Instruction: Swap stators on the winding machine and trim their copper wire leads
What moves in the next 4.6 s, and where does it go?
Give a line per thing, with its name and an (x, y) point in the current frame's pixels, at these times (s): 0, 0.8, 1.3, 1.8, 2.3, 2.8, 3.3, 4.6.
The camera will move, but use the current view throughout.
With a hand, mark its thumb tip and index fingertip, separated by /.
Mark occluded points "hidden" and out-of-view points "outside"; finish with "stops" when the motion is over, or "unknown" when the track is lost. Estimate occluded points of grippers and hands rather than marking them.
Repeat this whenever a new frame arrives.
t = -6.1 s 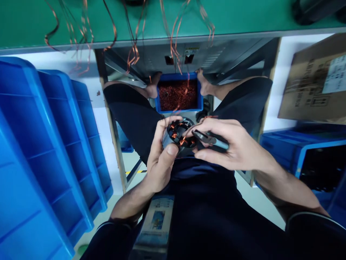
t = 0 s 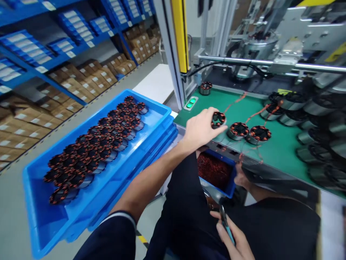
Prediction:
teal-handled wire cutters: (225, 222) (286, 197) (258, 204) (244, 208) (243, 204) (221, 175) (226, 170) (252, 217)
copper-wound steel stator: (218, 121) (232, 190) (228, 184) (225, 179) (224, 177) (211, 170) (217, 174) (227, 193)
left hand: (225, 129)/(218, 116) (234, 215)/(234, 191) unknown
right hand: (219, 222)/(214, 213) (251, 194)/(245, 197) (242, 204)/(246, 195) (240, 214)/(233, 195) (237, 208)/(232, 199) (218, 172)/(216, 180) (221, 172)/(218, 175) (246, 217)/(237, 195)

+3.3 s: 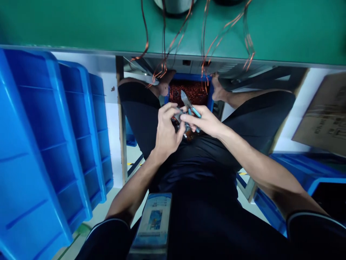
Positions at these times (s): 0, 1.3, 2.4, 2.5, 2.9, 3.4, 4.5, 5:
teal-handled wire cutters: (189, 106) (224, 174) (218, 160) (218, 160) (213, 139) (223, 159) hidden hidden
copper-wound steel stator: (179, 118) (186, 160) (194, 162) (195, 161) (192, 150) (193, 156) hidden outside
left hand: (187, 123)/(180, 113) (192, 176)/(190, 140) (193, 149)/(193, 147) (189, 148)/(191, 148) (184, 139)/(187, 139) (189, 150)/(189, 142) unknown
right hand: (182, 115)/(182, 117) (217, 171)/(203, 155) (218, 159)/(199, 140) (217, 157)/(202, 137) (211, 143)/(196, 125) (222, 158)/(203, 136) unknown

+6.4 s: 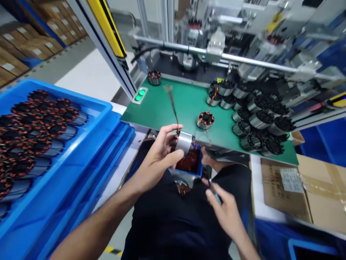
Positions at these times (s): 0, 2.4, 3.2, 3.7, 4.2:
teal-handled wire cutters: (214, 193) (202, 193) (185, 166) (190, 162) (205, 188)
copper-wound steel stator: (184, 142) hidden hidden (179, 170) (184, 185)
right hand: (207, 190)/(203, 181) (202, 198)/(191, 185) (183, 158)/(183, 170) (184, 168)/(183, 170) (191, 198)/(190, 191)

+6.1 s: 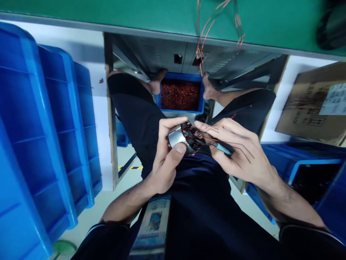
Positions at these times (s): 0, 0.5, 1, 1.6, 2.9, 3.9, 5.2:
teal-handled wire cutters: (216, 144) (212, 145) (212, 140) (207, 141) hidden hidden (312, 157)
copper-wound steel stator: hidden (185, 140) (184, 139) (185, 146) hidden outside outside
copper-wound steel stator: outside outside outside outside outside outside (177, 141)
right hand: (214, 146)/(197, 124) (208, 146)/(195, 132) (209, 141)/(197, 115) (208, 144)/(190, 126) unknown

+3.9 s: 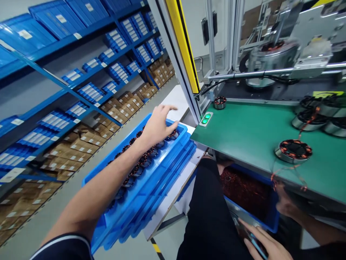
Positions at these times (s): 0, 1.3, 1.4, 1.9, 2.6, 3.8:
teal-handled wire cutters: hidden outside outside (335, 257) outside (251, 197)
copper-wound steel stator: (294, 152) (252, 221) (251, 217) (249, 214) (245, 212) (237, 186)
left hand: (179, 124)/(179, 112) (263, 246)/(260, 210) (260, 241)/(253, 206) (258, 220)/(244, 208) (256, 224)/(248, 207) (238, 186)/(237, 182)

